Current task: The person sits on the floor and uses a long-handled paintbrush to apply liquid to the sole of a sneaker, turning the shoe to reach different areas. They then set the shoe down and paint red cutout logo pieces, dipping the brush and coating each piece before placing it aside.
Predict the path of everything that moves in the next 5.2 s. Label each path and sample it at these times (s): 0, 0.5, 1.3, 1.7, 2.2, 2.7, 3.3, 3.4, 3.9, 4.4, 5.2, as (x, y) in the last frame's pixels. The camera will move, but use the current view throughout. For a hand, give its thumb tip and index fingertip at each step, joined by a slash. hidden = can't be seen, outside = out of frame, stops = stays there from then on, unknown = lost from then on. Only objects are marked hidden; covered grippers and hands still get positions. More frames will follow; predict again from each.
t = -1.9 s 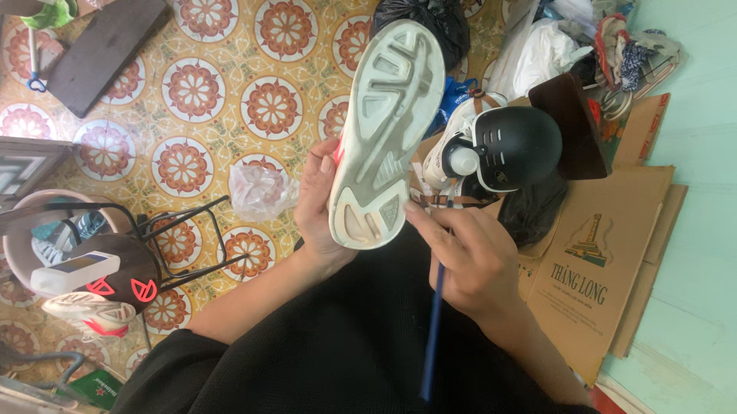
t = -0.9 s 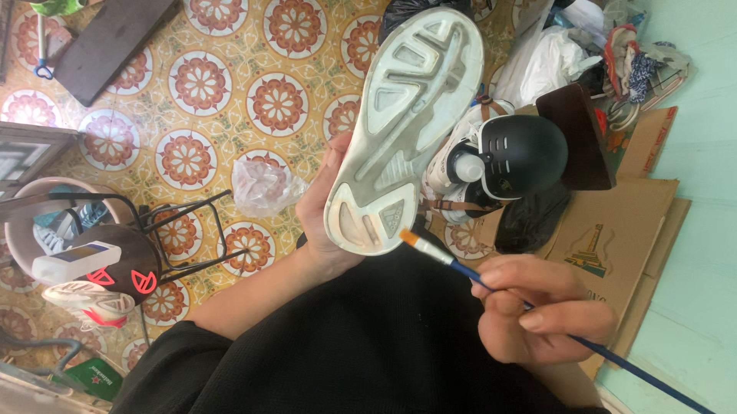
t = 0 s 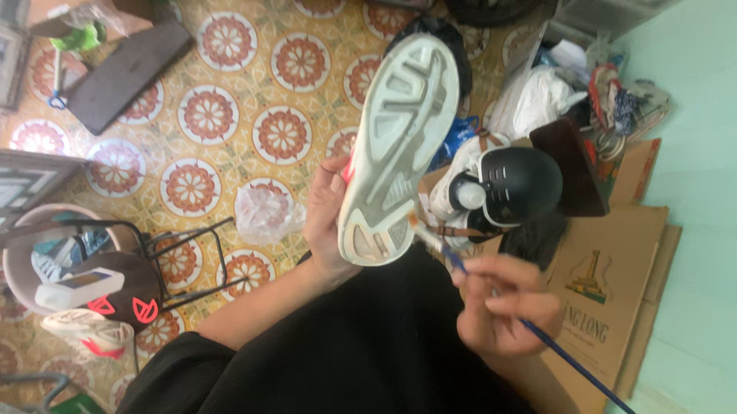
white sneaker with red accents: (397, 149) (326, 140) (182, 401) outside (98, 374) (120, 321) (148, 286) (146, 309) (150, 346) (167, 286) (174, 272)
long blue paintbrush: (512, 310) (442, 259) (312, 349) (193, 399) outside (48, 373) (130, 286) hidden hidden hidden (124, 281)
red cutout logo piece: (145, 309) (145, 309) (145, 309) (145, 309) (145, 309) (145, 309) (145, 309) (145, 309) (149, 300) (181, 266) (150, 277)
left hand: (335, 179)/(353, 159) (245, 172)/(259, 154) outside outside outside (20, 398)/outside (52, 312)/(46, 295) (39, 333)/(45, 316) (53, 375)/(65, 357) (79, 314)/(78, 296) (75, 301)/(70, 293)
right hand: (478, 288)/(514, 295) (458, 258)/(473, 265) (267, 339)/(249, 325) (155, 397)/(159, 383) outside (20, 365)/(27, 344) (112, 276)/(119, 273) (122, 281)/(126, 279) (109, 305)/(123, 301) (141, 264)/(149, 259) (108, 277)/(112, 274)

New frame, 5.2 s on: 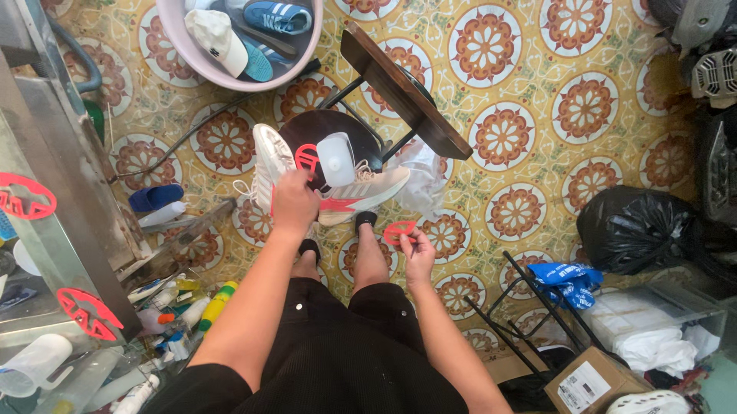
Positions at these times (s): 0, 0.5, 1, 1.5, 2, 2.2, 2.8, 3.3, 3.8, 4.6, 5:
long blue paintbrush: (410, 244) (436, 286) outside outside outside outside outside outside outside outside outside
red cutout logo piece: (400, 232) (425, 264) (419, 355) outside outside outside outside stops
red cutout logo piece: (306, 159) (314, 176) (277, 198) outside outside outside outside outside outside outside outside
left hand: (315, 173)/(321, 158) (309, 144)/(308, 141) (280, 205)/(279, 179) outside outside outside outside outside outside outside outside
right hand: (395, 211)/(394, 205) (423, 242)/(427, 233) (426, 360)/(434, 348) outside outside outside outside outside outside outside outside

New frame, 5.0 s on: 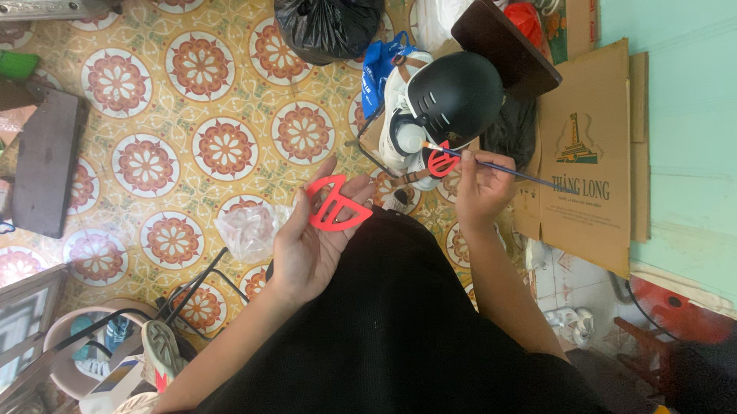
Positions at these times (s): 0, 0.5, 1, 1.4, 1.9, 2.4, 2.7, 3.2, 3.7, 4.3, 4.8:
long blue paintbrush: (495, 167) (530, 207) (492, 269) (483, 284) (475, 291) (479, 288) (477, 296) (486, 291) (482, 287) (487, 280) (497, 281)
red cutout logo piece: (336, 205) (341, 190) (360, 187) (359, 197) (355, 198) (355, 201) (354, 202) (353, 207) (354, 204) (352, 196) (346, 199)
left hand: (297, 188)/(332, 163) (296, 172)/(336, 143) (309, 167)/(363, 126) (307, 175)/(365, 138) (303, 178)/(359, 140) (304, 189)/(364, 142) (302, 187)/(362, 146) (301, 193)/(361, 149) (300, 191)/(357, 151) (297, 185)/(350, 145) (292, 200)/(337, 150)
right hand: (465, 135)/(478, 137) (505, 184)/(522, 188) (448, 249)/(477, 252) (441, 258)/(472, 265) (431, 267)/(460, 272) (435, 263)/(468, 270) (435, 268)/(465, 275) (444, 265)/(472, 272) (440, 260)/(470, 267) (438, 255)/(469, 260) (454, 241)/(480, 257)

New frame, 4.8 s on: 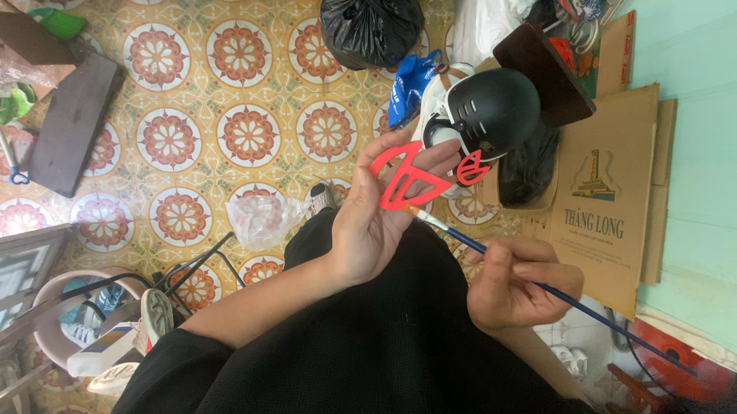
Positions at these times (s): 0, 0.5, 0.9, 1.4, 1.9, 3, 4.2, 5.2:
long blue paintbrush: (544, 285) (537, 293) (541, 292) (550, 293) (543, 281) (575, 228) (528, 188) (508, 275)
red cutout logo piece: (409, 178) (405, 179) (407, 185) (405, 191) (402, 189) (376, 173) (377, 182) (404, 163)
left hand: (359, 170)/(406, 130) (356, 177)/(401, 135) (356, 173)/(408, 138) (357, 177)/(413, 146) (354, 171)/(408, 144) (331, 157)/(368, 123) (341, 163)/(376, 142) (358, 151)/(394, 110)
right hand: (502, 240)/(527, 259) (490, 251)/(520, 261) (495, 249)/(529, 263) (506, 252)/(535, 265) (501, 247)/(531, 258) (548, 200)/(566, 212) (494, 156)/(505, 162) (485, 250)/(506, 262)

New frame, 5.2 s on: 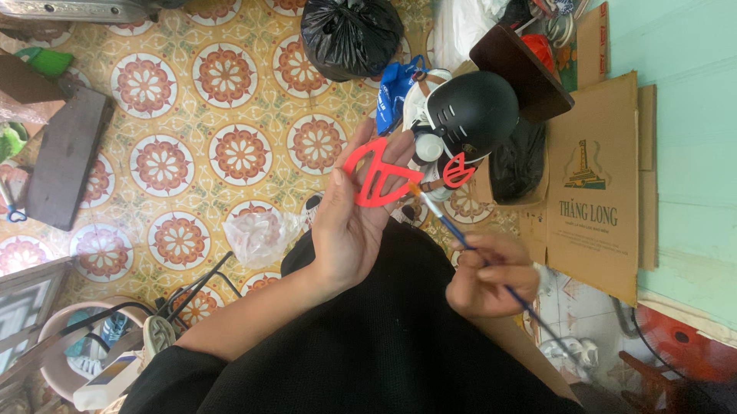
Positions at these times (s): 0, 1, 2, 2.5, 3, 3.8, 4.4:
long blue paintbrush: (495, 276) (506, 284) (544, 262) (536, 264) (536, 254) (482, 170) (502, 173)
red cutout logo piece: (380, 175) (381, 176) (384, 181) (386, 182) (382, 182) (367, 200) (363, 198)
left hand: (332, 167)/(366, 123) (331, 167)/(369, 125) (336, 170)/(375, 130) (337, 172)/(375, 132) (336, 171)/(374, 129) (335, 186)/(365, 167) (349, 189)/(374, 179)
right hand: (471, 253)/(492, 263) (474, 260)/(499, 267) (525, 231)/(543, 245) (510, 238)/(531, 244) (514, 223)/(534, 236) (448, 144)/(460, 150) (467, 143)/(481, 150)

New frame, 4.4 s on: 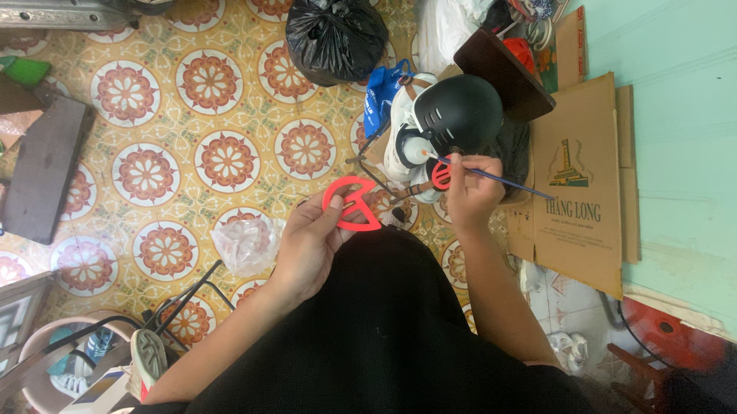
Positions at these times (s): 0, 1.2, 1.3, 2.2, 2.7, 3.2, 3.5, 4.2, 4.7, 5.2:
long blue paintbrush: (486, 175) (511, 253) (510, 255) (515, 275) (520, 267) (518, 280) (516, 281) (533, 282) (517, 284) (506, 287)
red cutout logo piece: (350, 204) (403, 216) (405, 219) (408, 230) (408, 229) (406, 225) (404, 226) (401, 220) stops
left hand: (336, 195)/(360, 184) (391, 238)/(409, 190) (388, 238)/(410, 195) (388, 240)/(413, 203) (390, 240)/(413, 203) (387, 248)/(410, 195) (387, 247)/(408, 193) (388, 238)/(404, 187) stops
right hand: (452, 146)/(465, 153) (477, 238)/(502, 241) (473, 242)/(497, 242) (469, 252)/(494, 256) (478, 242)/(504, 249) (468, 259)/(495, 261) (463, 257)/(488, 262) (489, 248)/(515, 258) (472, 247)/(500, 259) (462, 252)/(491, 262)

